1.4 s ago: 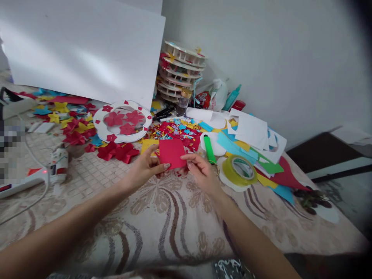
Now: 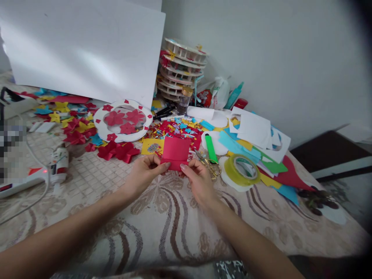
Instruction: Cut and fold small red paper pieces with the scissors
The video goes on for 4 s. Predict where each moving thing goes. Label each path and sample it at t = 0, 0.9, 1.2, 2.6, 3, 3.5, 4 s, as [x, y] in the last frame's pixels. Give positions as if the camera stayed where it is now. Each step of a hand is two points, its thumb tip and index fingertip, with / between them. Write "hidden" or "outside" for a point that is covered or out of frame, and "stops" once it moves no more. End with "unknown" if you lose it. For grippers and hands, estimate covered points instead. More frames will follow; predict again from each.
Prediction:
left hand: [170, 165]/[162, 169] [170, 164]/[161, 162] [171, 165]/[164, 159] [173, 169]/[171, 172] [174, 169]/[172, 171] [174, 168]/[170, 173] [174, 169]/[173, 177]
right hand: [182, 166]/[187, 171] [182, 164]/[187, 168] [182, 164]/[186, 157] [181, 164]/[179, 171] [178, 167]/[180, 176] [180, 164]/[182, 176] [183, 162]/[188, 174]

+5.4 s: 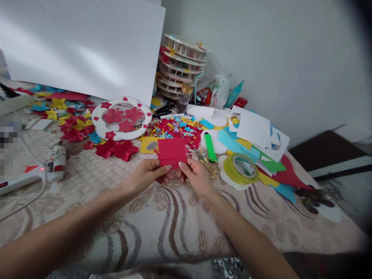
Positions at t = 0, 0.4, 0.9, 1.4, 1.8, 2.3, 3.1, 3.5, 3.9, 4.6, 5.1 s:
red folded paper: [173, 153] [173, 150] [174, 150] [171, 151] [180, 154] [164, 184] [164, 183] [164, 184] [163, 183] [169, 185] [168, 184]
green utility knife: [210, 147] [210, 147] [210, 147] [210, 147] [210, 147] [210, 147] [209, 143] [210, 158] [211, 187] [212, 199] [189, 223]
left hand: [174, 168]/[172, 175] [173, 165]/[170, 174] [174, 165]/[172, 174] [176, 169]/[177, 173] [161, 148]/[165, 155] [174, 177]/[171, 166] [174, 175]/[170, 168] [174, 177]/[171, 170] [172, 175]/[170, 169] [165, 192]/[179, 184] [164, 190]/[175, 182]
right hand: [179, 162]/[179, 171] [182, 160]/[182, 168] [181, 161]/[184, 167] [180, 162]/[184, 170] [192, 158]/[194, 168] [188, 167]/[189, 173] [208, 150]/[213, 142] unknown

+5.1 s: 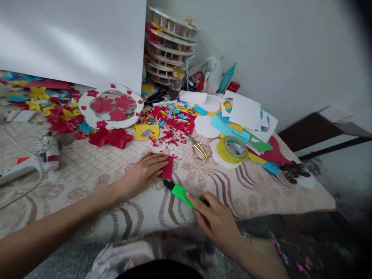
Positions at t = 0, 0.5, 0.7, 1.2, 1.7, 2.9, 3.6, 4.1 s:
green utility knife: [185, 197] [183, 198] [185, 197] [185, 198] [186, 197] [187, 181] [187, 171] [199, 156]
right hand: [198, 212]/[187, 193] [196, 214]/[185, 194] [196, 213]/[186, 193] [197, 216]/[187, 193] [199, 215]/[188, 193] [198, 195]/[188, 178] [196, 185]/[187, 169] [205, 169]/[202, 154]

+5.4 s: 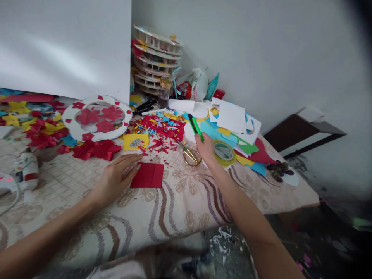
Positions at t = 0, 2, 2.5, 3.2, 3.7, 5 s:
red folded paper: [147, 175] hidden [159, 154] [154, 153] [151, 156] [156, 151]
green utility knife: [196, 129] [194, 144] stops
left hand: [139, 168]/[144, 158] [156, 152]/[155, 148] [157, 156]/[157, 158] [149, 152]/[152, 157] [153, 158]/[152, 160] [152, 161]/[149, 157]
right hand: [197, 136]/[195, 138] [199, 126]/[195, 131] [166, 154]/[161, 152] [166, 160]/[162, 159] [164, 166]/[156, 164] [162, 163]/[156, 163]

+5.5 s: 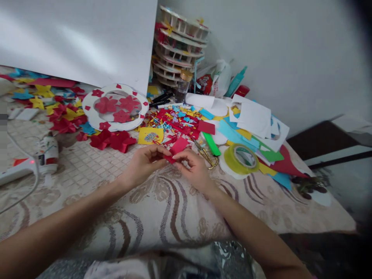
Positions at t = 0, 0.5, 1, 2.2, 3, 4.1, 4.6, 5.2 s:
left hand: [169, 162]/[170, 156] [173, 162]/[172, 161] [169, 156]/[168, 155] [170, 158]/[166, 159] [171, 158]/[165, 150] [171, 159]/[166, 163] [171, 157]/[167, 164] [169, 155]/[165, 161]

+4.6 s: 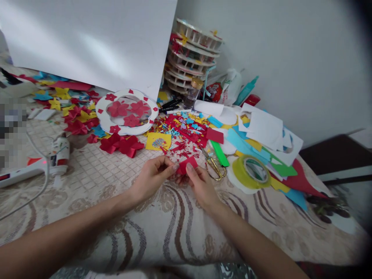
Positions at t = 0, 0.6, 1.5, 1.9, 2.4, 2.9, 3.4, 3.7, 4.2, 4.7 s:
red folded paper: [187, 165] [187, 164] [187, 164] [185, 164] [185, 164] [185, 162] [188, 164] [182, 155] [174, 143] [181, 153]
gold-handled scissors: [212, 164] [212, 164] [212, 164] [212, 162] [213, 160] [206, 161] [201, 167] [201, 167] [188, 182] [186, 182]
left hand: [180, 167]/[175, 173] [178, 164]/[173, 170] [179, 165]/[175, 172] [179, 166]/[174, 171] [179, 167]/[173, 172] [180, 166]/[174, 172] [179, 163]/[177, 171] [175, 159]/[172, 163] [167, 147]/[163, 150] [174, 156]/[170, 160]
right hand: [184, 167]/[179, 174] [180, 170]/[178, 174] [181, 170]/[178, 174] [216, 167]/[215, 159] [216, 168]/[217, 159] [197, 165]/[197, 173] [184, 171]/[185, 173] [189, 171]/[187, 176] [184, 190]/[182, 194] [181, 188]/[181, 195]

